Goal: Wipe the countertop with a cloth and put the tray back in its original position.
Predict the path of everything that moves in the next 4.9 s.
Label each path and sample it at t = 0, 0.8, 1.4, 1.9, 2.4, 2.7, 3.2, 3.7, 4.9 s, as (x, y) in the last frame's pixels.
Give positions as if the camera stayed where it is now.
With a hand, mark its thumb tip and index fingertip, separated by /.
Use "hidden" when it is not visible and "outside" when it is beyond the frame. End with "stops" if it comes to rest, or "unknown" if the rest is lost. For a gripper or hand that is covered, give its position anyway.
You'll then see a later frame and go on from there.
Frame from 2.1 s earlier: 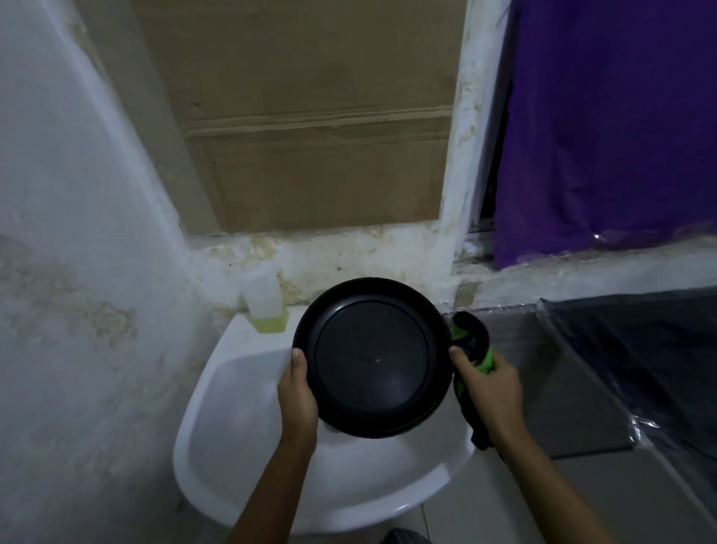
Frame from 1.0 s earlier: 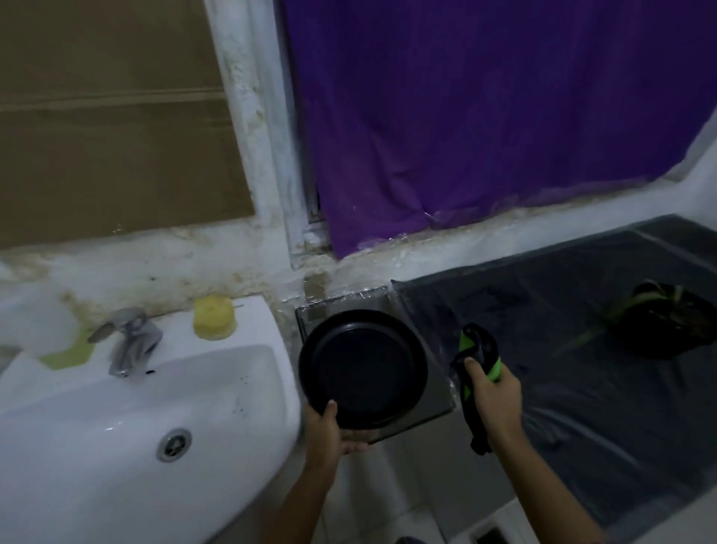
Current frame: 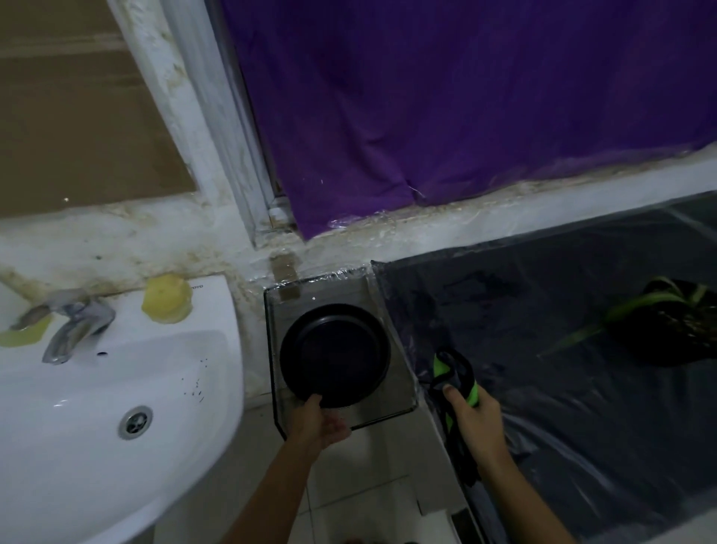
green and black cloth: (455, 398) (552, 318) (522, 278) (487, 293) (447, 310) (491, 273) (439, 322) (433, 313) (531, 307)
left hand: (329, 391)/(333, 400) (423, 362)/(418, 359) (442, 350)/(421, 340) (436, 334)/(412, 328) (423, 340)/(407, 331) (424, 346)/(412, 332) (415, 355)/(405, 341) (414, 359)/(404, 335) (441, 356)/(405, 340)
right hand: (447, 387)/(444, 394) (549, 320)/(546, 320) (527, 270)/(525, 263) (489, 302)/(470, 283) (443, 328)/(424, 312) (480, 278)/(475, 264) (439, 342)/(417, 329) (423, 326)/(407, 309) (520, 315)/(510, 295)

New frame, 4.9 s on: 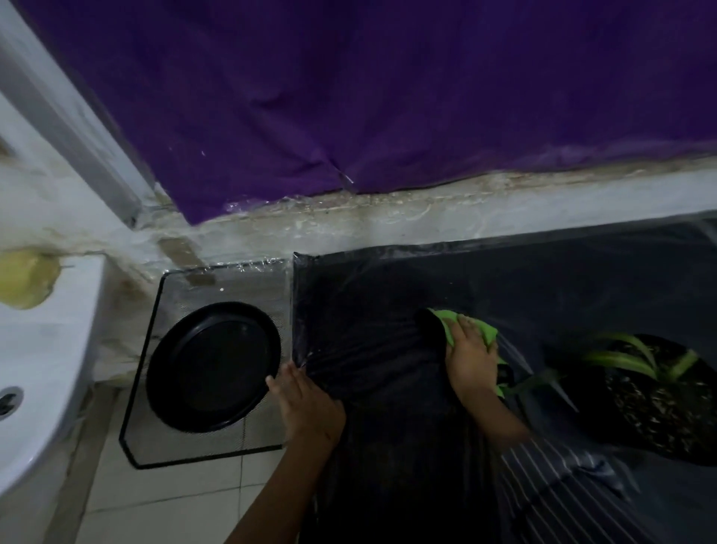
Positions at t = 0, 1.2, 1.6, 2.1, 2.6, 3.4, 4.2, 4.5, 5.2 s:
green and black cloth: (467, 339) (396, 369) (471, 385) (437, 404) (453, 444) (376, 425) (371, 509) (335, 500) (81, 394)
left hand: (331, 388)/(294, 361) (340, 383)/(332, 348) (339, 379)/(330, 344) (350, 457)/(340, 424) (338, 516)/(332, 466) (333, 518)/(331, 469) (313, 507)/(330, 525) (297, 521)/(318, 508) (4, 410)/(20, 405)
right hand: (450, 347)/(447, 319) (384, 403)/(372, 387) (458, 394)/(439, 367) (407, 408)/(402, 381) (415, 452)/(422, 419) (353, 445)/(341, 409) (385, 496)/(369, 475) (324, 484)/(324, 471) (79, 399)/(53, 372)

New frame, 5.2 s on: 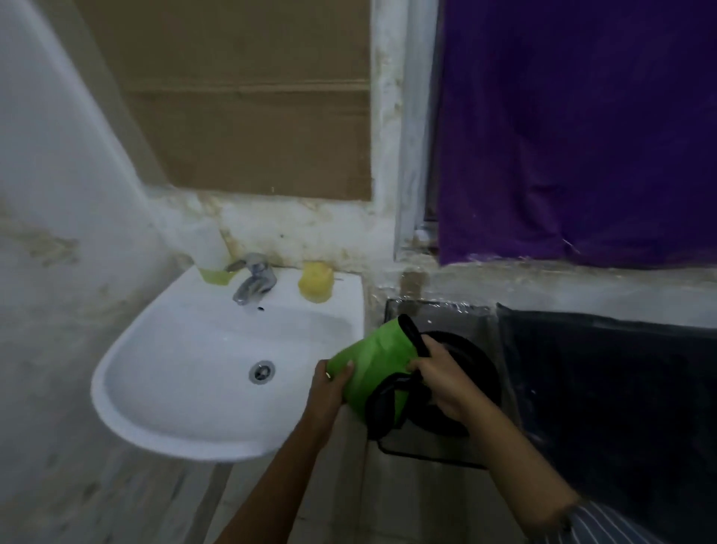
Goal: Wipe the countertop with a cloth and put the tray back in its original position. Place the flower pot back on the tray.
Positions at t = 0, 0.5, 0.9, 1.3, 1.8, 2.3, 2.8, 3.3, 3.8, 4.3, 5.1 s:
round black tray: (457, 379) (457, 379) (457, 379) (457, 379) (440, 381) (463, 385) (523, 413) (634, 471) (661, 442) (665, 442) outside
green and black cloth: (381, 370) (362, 310) (361, 357) (359, 354) stops
left hand: (351, 365)/(347, 367) (338, 301)/(333, 293) (336, 341)/(330, 329) (342, 333)/(338, 309) (412, 407)/(411, 411) (434, 425)/(444, 427) (485, 435)/(467, 417) (589, 489)/(572, 475) (630, 470)/(594, 452) (630, 470)/(600, 460) outside
right hand: (409, 370)/(397, 345) (379, 296)/(374, 285) (374, 350)/(380, 342) (418, 366)/(412, 369) (473, 415)/(500, 426) (509, 417)/(514, 412) (585, 466)/(592, 457) (712, 536)/(714, 523) outside outside outside

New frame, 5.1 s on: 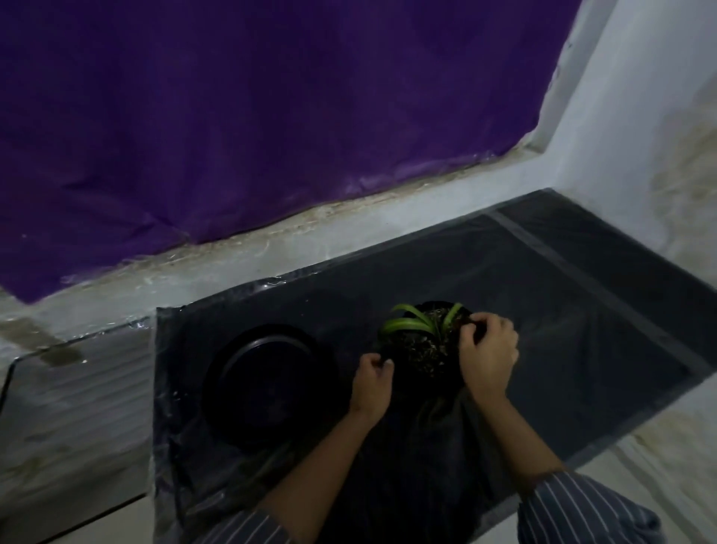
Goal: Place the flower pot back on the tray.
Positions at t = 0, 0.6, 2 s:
black flower pot with green plant: (430, 344) (428, 336) (272, 366)
left hand: (387, 360)/(378, 357) (397, 339)/(397, 333) (210, 391)/(216, 388)
right hand: (472, 326)/(472, 322) (473, 310)/(472, 305) (291, 335)/(292, 326)

